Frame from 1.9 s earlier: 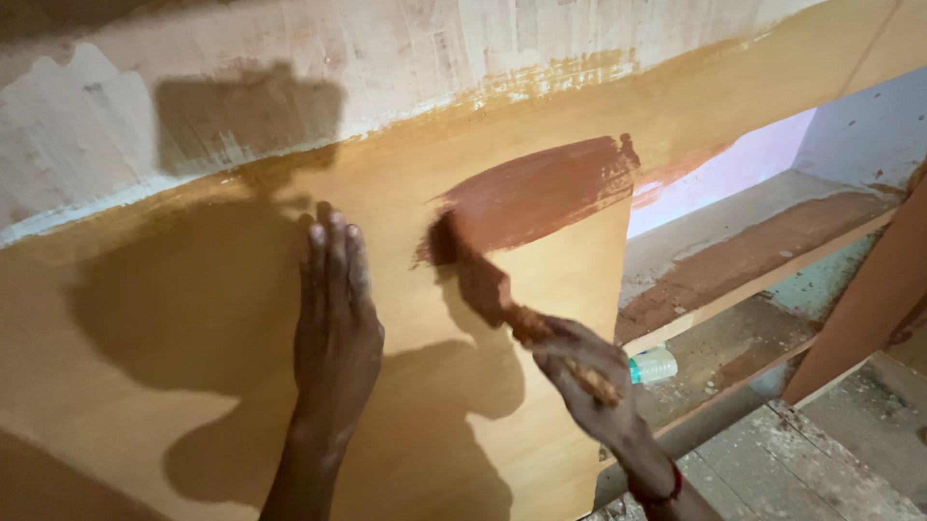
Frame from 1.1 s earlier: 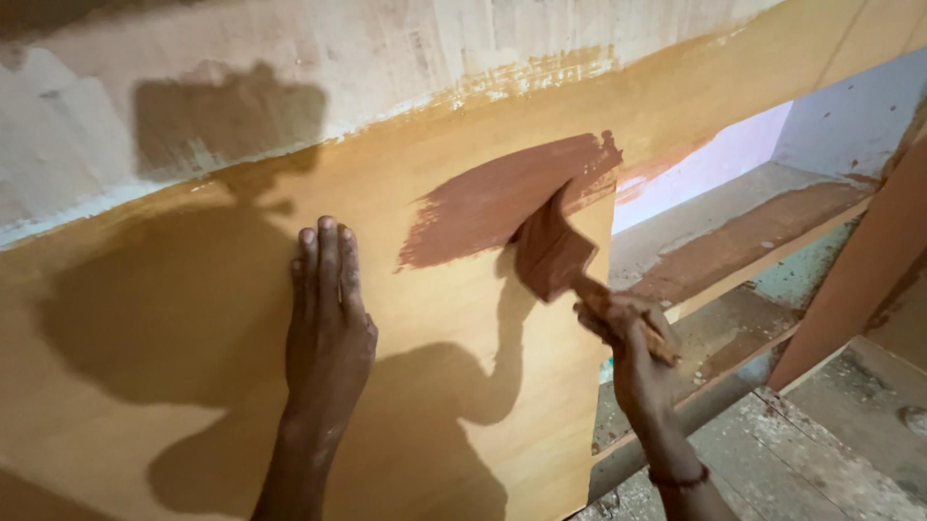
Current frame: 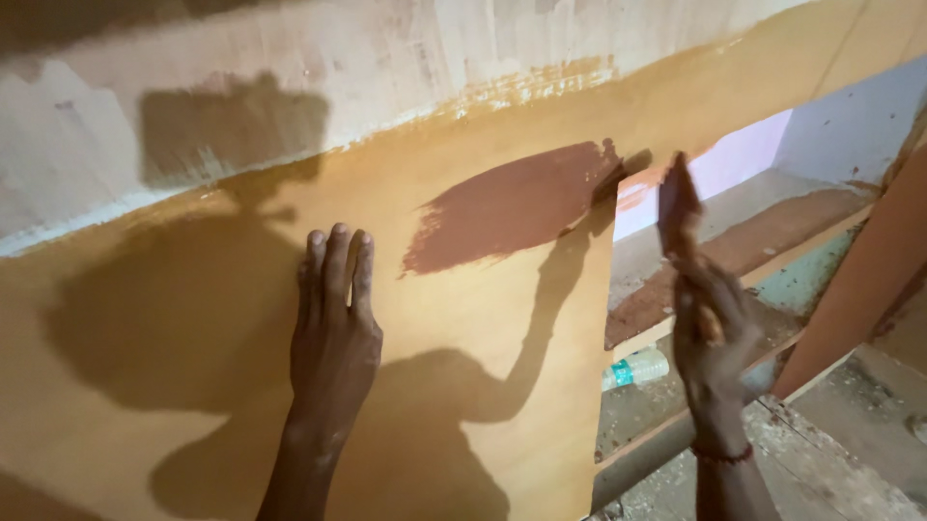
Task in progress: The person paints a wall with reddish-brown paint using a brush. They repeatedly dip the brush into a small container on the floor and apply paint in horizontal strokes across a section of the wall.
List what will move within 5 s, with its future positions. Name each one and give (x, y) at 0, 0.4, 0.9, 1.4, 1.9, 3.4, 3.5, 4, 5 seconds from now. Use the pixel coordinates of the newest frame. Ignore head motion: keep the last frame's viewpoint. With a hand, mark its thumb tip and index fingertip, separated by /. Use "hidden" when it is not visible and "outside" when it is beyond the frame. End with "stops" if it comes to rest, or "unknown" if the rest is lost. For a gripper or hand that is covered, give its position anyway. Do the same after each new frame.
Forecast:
wide paintbrush with wooden handle: (685, 246) (499, 331) (676, 253) (520, 325) (594, 267) (595, 298) (569, 337) (585, 307) (496, 326)
left hand: (343, 306)/(357, 239) (352, 315)/(345, 240) (344, 321)/(351, 249) (343, 316)/(334, 245) (343, 331)/(345, 255) (350, 327)/(355, 252) (354, 323)/(354, 249) (347, 335)/(359, 259) (341, 322)/(335, 256)
right hand: (682, 275)/(677, 262) (546, 372)/(533, 367) (673, 295)/(672, 285) (568, 364)/(549, 363) (608, 308)/(598, 296) (630, 329)/(618, 332) (635, 360)/(622, 368) (625, 338)/(603, 346) (547, 376)/(538, 369)

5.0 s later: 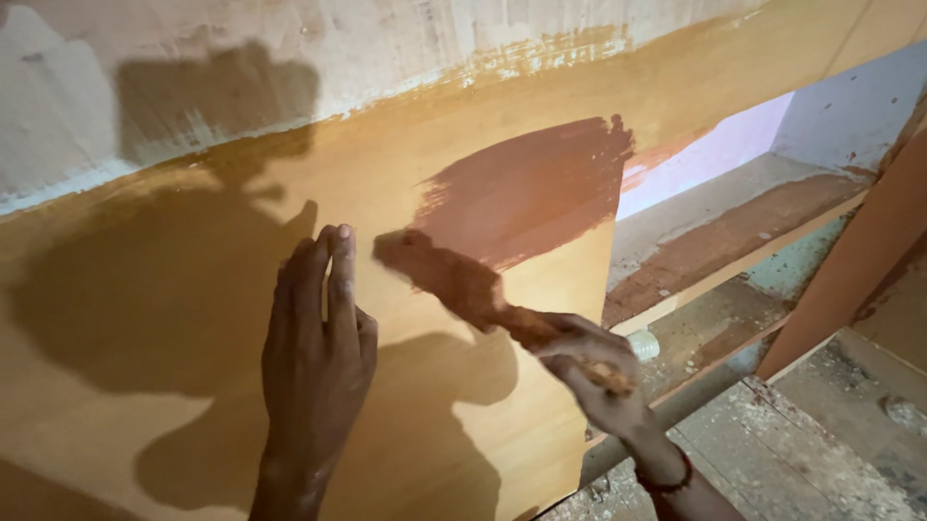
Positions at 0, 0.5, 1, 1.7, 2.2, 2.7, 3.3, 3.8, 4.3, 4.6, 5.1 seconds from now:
wide paintbrush with wooden handle: (500, 308) (676, 259) (523, 317) (466, 380) (686, 286) (519, 337) (519, 332) (685, 271) (491, 347) (653, 267) (478, 340)
left hand: (344, 302)/(339, 233) (350, 323)/(353, 245) (357, 316)/(353, 239) (361, 320)/(351, 242) (353, 321)/(354, 249) (363, 309)/(362, 237) (356, 304)/(351, 235) (355, 315)/(340, 237) (341, 298)/(327, 228) (341, 310)/(325, 229) (327, 294)/(304, 225)
right hand: (550, 359)/(542, 352) (683, 284)/(676, 281) (560, 351)/(548, 347) (529, 406)/(519, 392) (699, 322)/(697, 319) (568, 359)/(552, 362) (573, 361)/(560, 364) (693, 314)/(687, 300) (565, 388)/(529, 388) (659, 308)/(656, 299) (541, 361)/(532, 361)

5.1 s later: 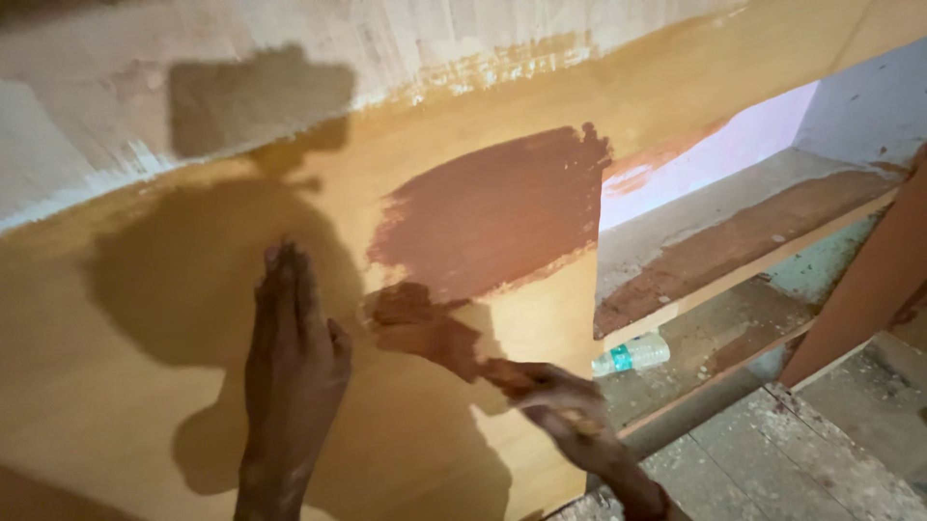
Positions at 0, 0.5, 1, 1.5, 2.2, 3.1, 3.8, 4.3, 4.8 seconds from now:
wide paintbrush with wooden handle: (478, 365) (570, 259) (496, 277) (448, 365) (622, 316) (607, 327) (680, 332) (532, 450) (682, 445)
left hand: (323, 323)/(298, 259) (297, 344)/(289, 269) (269, 355)/(225, 290) (278, 349)/(246, 286) (294, 360)/(270, 300) (317, 382)/(289, 321) (320, 378)/(302, 316) (350, 393)/(328, 334) (487, 480)/(463, 436)
right hand: (542, 388)/(532, 387) (575, 304)/(565, 292) (547, 320)/(538, 297) (489, 425)/(474, 411) (633, 345)/(623, 328) (619, 359)/(612, 349) (699, 363)/(697, 356) (597, 463)/(579, 452) (746, 492)/(723, 472)

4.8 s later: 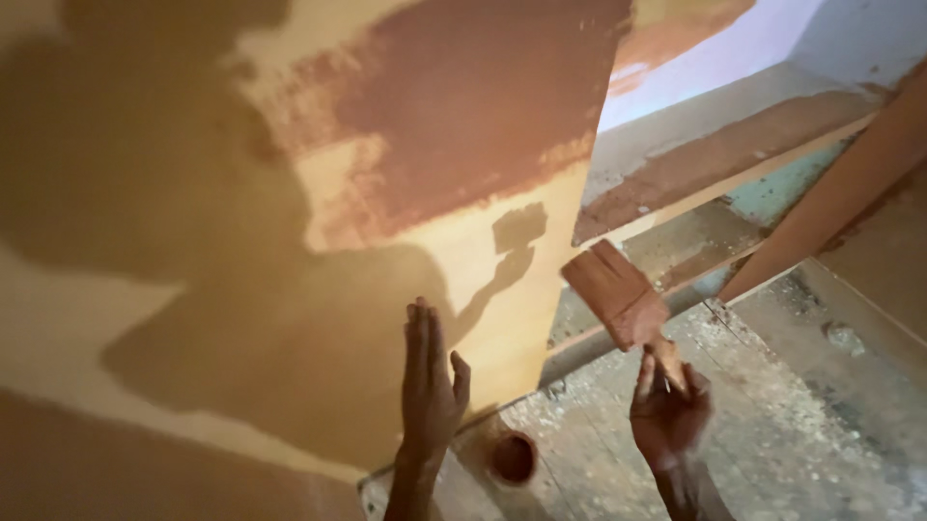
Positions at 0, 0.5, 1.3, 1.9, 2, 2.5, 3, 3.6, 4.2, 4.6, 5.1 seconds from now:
wide paintbrush with wooden handle: (642, 326) (656, 390) (512, 457) (604, 462) (622, 464) (666, 469) (654, 471) (669, 480) (697, 371) (664, 242) (343, 366)
small round paint container: (510, 457) (510, 457) (510, 457) (515, 448) (521, 451) (602, 445) (634, 450) (618, 455) stops
left hand: (452, 354)/(430, 311) (514, 413)/(487, 394) (484, 466)/(478, 471) (501, 458)/(482, 478) (504, 456)/(493, 472) (581, 451)/(580, 454) (634, 460)/(632, 466) (558, 492)/(552, 477) outside outside (306, 470)/(274, 469)
right hand: (692, 369)/(675, 350) (712, 405)/(686, 402) (522, 466)/(518, 457) (618, 468)/(611, 462) (637, 471)/(631, 465) (678, 477)/(674, 470) (664, 476)/(661, 470) (680, 490)/(675, 481) (725, 388)/(710, 382) (697, 294)/(690, 289) (403, 374)/(412, 360)

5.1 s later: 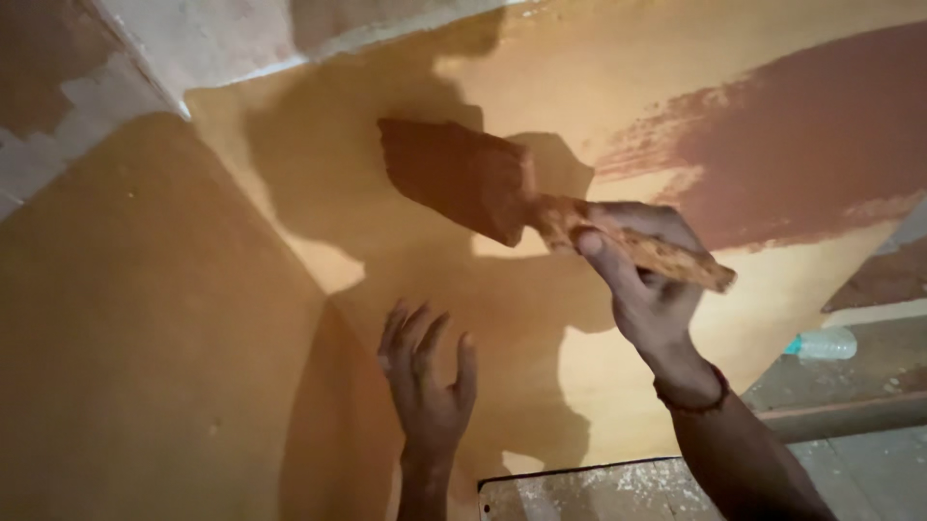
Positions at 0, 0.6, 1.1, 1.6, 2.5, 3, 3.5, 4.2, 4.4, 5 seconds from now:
wide paintbrush with wooden handle: (539, 211) (887, 101) (466, 210) (690, 200) (571, 266) (564, 299) (600, 279) (452, 343) (562, 272) (459, 345)
left hand: (468, 332)/(445, 311) (495, 268)/(461, 226) (509, 272)/(475, 231) (473, 289)/(434, 250) (407, 244)/(363, 190) (425, 243)/(394, 178) (403, 226)/(385, 160) (415, 224)/(389, 159) (417, 222)/(389, 158) (418, 219)/(393, 153)
right hand: (598, 237)/(613, 218) (885, 181)/(898, 185) (542, 234)/(557, 246) (722, 256)/(743, 259) (590, 328)/(579, 329) (576, 348)/(578, 320) (631, 327)/(624, 316) (486, 380)/(477, 371) (579, 318)/(572, 307) (494, 386)/(482, 366)

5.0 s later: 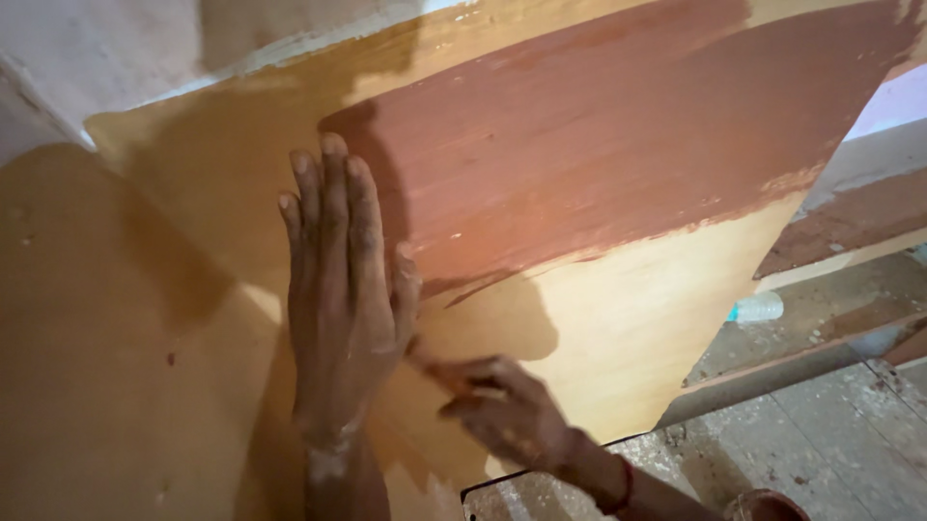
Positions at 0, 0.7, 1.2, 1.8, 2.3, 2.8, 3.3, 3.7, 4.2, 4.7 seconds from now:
wide paintbrush with wooden handle: (437, 370) (769, 274) (655, 261) (725, 132) outside (662, 186) outside (648, 208) outside (657, 222)
left hand: (390, 240)/(354, 161) (411, 239)/(378, 162) (446, 231)/(421, 146) (459, 219)/(439, 135) (480, 201)/(457, 113) (565, 239)/(513, 104) (534, 221)/(494, 93) (558, 236)/(517, 104) (534, 228)/(501, 109) (502, 222)/(493, 129)
right hand: (482, 410)/(467, 391) (746, 325)/(746, 318) (706, 306)/(698, 290) (792, 183)/(798, 169) outside (716, 242)/(720, 234) outside (708, 256)/(708, 253) outside (715, 281)/(707, 267)

